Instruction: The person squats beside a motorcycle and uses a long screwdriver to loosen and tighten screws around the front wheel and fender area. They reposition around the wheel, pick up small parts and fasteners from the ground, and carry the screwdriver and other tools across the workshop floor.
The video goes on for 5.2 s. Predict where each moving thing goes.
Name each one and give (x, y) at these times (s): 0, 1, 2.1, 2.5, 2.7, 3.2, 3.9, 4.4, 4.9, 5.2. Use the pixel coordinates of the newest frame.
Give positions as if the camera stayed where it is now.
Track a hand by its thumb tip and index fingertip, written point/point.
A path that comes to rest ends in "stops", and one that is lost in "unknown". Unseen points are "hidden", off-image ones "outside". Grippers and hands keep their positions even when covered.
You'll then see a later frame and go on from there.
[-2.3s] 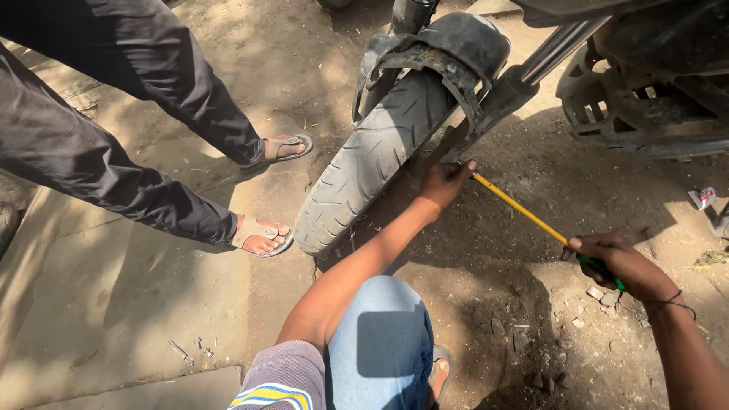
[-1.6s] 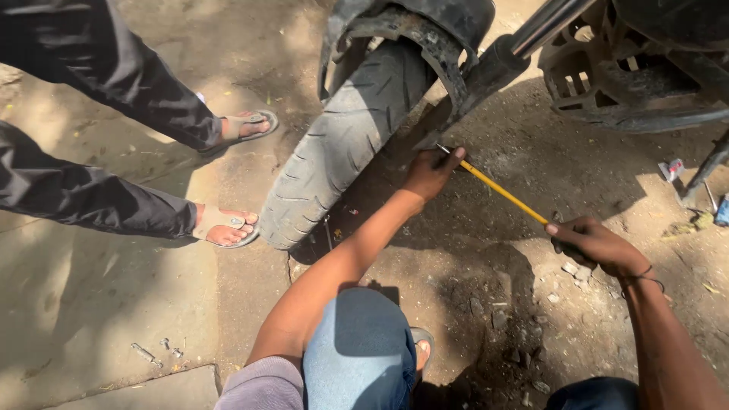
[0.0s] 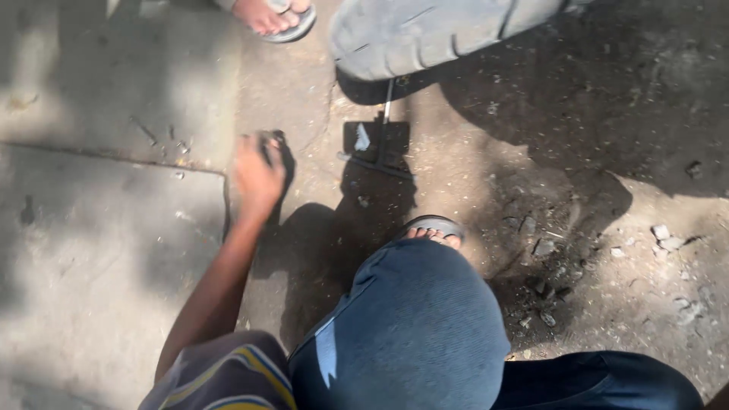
long yellow screwdriver with green handle: hidden outside outside outside (705, 138) outside outside (727, 139) (718, 149) (727, 152)
left hand: (268, 146)/(258, 143) outside outside outside outside outside outside outside outside outside

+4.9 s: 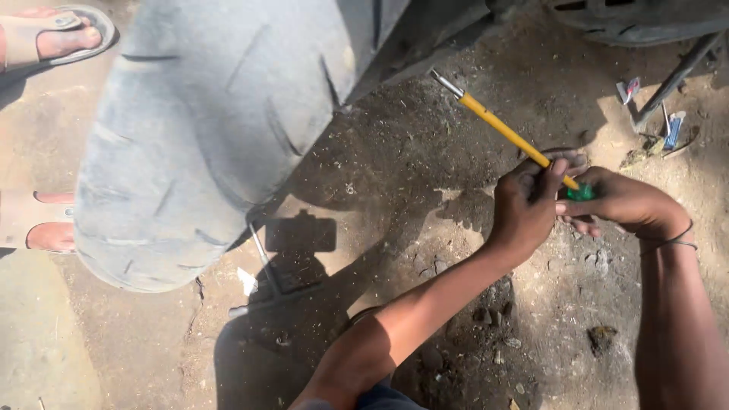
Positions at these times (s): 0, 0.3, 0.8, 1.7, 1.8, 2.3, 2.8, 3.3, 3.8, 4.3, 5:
long yellow screwdriver with green handle: (510, 136) (516, 136) (518, 128) (512, 130) (508, 135) (521, 125) (520, 138) (531, 130) (526, 125) (552, 142) (526, 154)
left hand: (565, 168)/(577, 163) (569, 171)/(582, 165) (562, 167)/(575, 160) (575, 175)/(574, 182) (571, 178)/(578, 177) (587, 173)/(601, 175) (592, 176)/(604, 182) (589, 178)/(605, 179) (586, 180)/(597, 178) (611, 189)/(624, 188) (579, 170)/(591, 183)
right hand: (557, 209)/(563, 209) (561, 197)/(563, 195) (562, 208)/(587, 217) (566, 193)/(571, 204) (600, 182)/(600, 200) (571, 210)/(581, 216) (580, 229)/(596, 229) (620, 189)/(634, 201) (574, 204)/(584, 201) (641, 228)/(636, 223) (617, 218)/(619, 215)

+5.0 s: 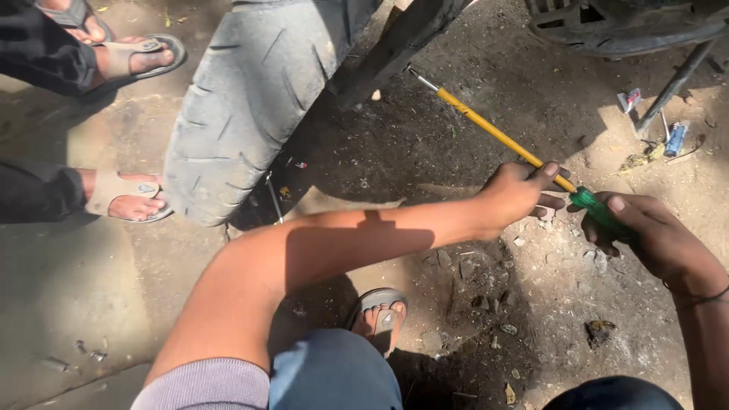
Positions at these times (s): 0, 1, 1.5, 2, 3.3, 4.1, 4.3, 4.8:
long yellow screwdriver with green handle: (515, 147) (498, 140) (511, 140) (504, 137) (500, 136) (512, 143) (519, 143) (509, 142)
left hand: (558, 158)/(573, 172) (536, 153)/(531, 173) (545, 161)/(550, 180) (554, 166)/(553, 182) (545, 156)/(553, 163) (553, 160)/(559, 187) (562, 161)/(567, 188) (543, 158)/(555, 173)
right hand: (595, 201)/(599, 200) (558, 208)/(558, 224) (578, 188)/(582, 193) (562, 191)/(585, 189) (564, 186)/(575, 200) (556, 206)/(567, 198) (572, 212)/(561, 229) (572, 213)/(565, 200)

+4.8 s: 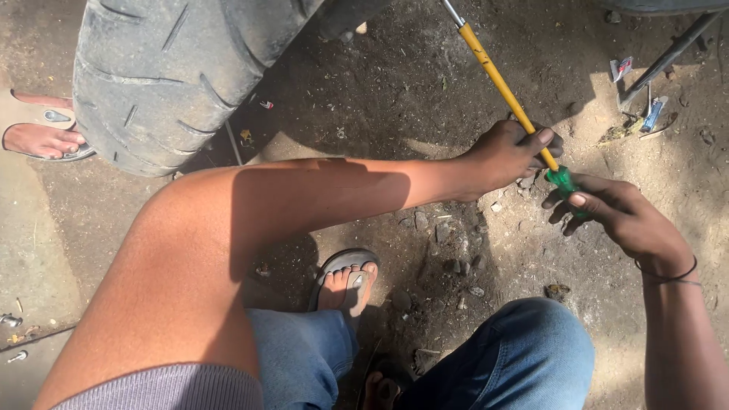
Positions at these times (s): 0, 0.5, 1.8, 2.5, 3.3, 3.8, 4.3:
left hand: (550, 130)/(557, 147) (542, 128)/(546, 138) (539, 119)/(547, 120) (548, 115)/(558, 124) (551, 125)/(561, 125) (542, 131)/(556, 123) (550, 120)/(560, 111)
right hand: (568, 192)/(561, 176) (542, 184)/(565, 179) (548, 183)/(560, 174) (561, 186)/(562, 196) (542, 197)/(552, 208) (555, 205)/(541, 205) (566, 184)/(576, 183)

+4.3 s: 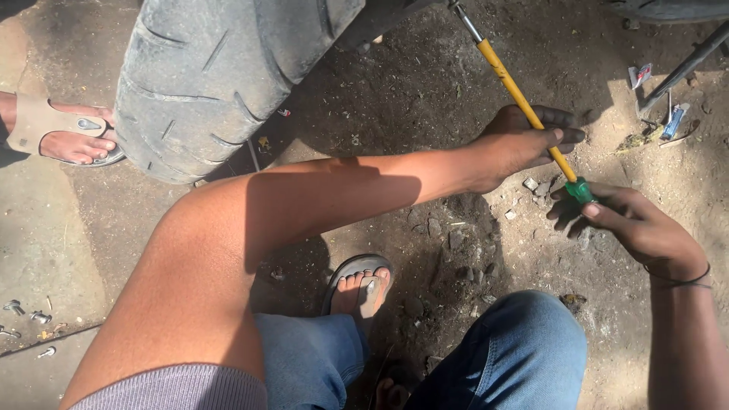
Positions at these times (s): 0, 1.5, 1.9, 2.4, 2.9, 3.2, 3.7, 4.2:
long yellow screwdriver with green handle: (525, 108) (528, 115) (523, 114) (528, 116) (506, 134) (488, 172) (499, 174) hidden
flat grey metal bracket: hidden hidden hidden outside (443, 28) (418, 100) (241, 246) (67, 311)
left hand: (562, 131)/(572, 123) (561, 120)/(565, 118) (557, 130)/(550, 104) (511, 56)/(490, 50) (453, 38)/(460, 32) (417, 109)/(427, 99) (243, 251)/(245, 239) (70, 317)/(62, 330)
right hand: (578, 195)/(589, 195) (559, 210)/(595, 201) (552, 214)/(570, 202) (540, 199)/(551, 189) (532, 204)/(554, 197) (525, 222)/(545, 210) (559, 219)/(562, 205) unknown

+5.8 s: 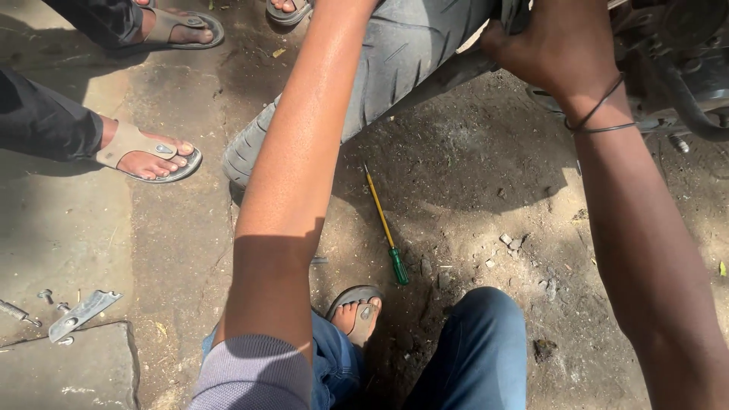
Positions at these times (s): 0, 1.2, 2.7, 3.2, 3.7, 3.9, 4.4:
long yellow screwdriver with green handle: (384, 222) (384, 222) (384, 222) (384, 222) (384, 222) (381, 230) (306, 230)
dusty black motorcycle fender: (513, 11) outside (129, 242) (12, 305) (21, 395) (33, 388) outside
right hand: (489, 36)/(506, 6) (506, 107)/(505, 26) (467, 64)/(385, 30) (186, 182)/(142, 205) (391, 235)/(399, 241) (388, 248)/(403, 242) (296, 249)/(308, 253)

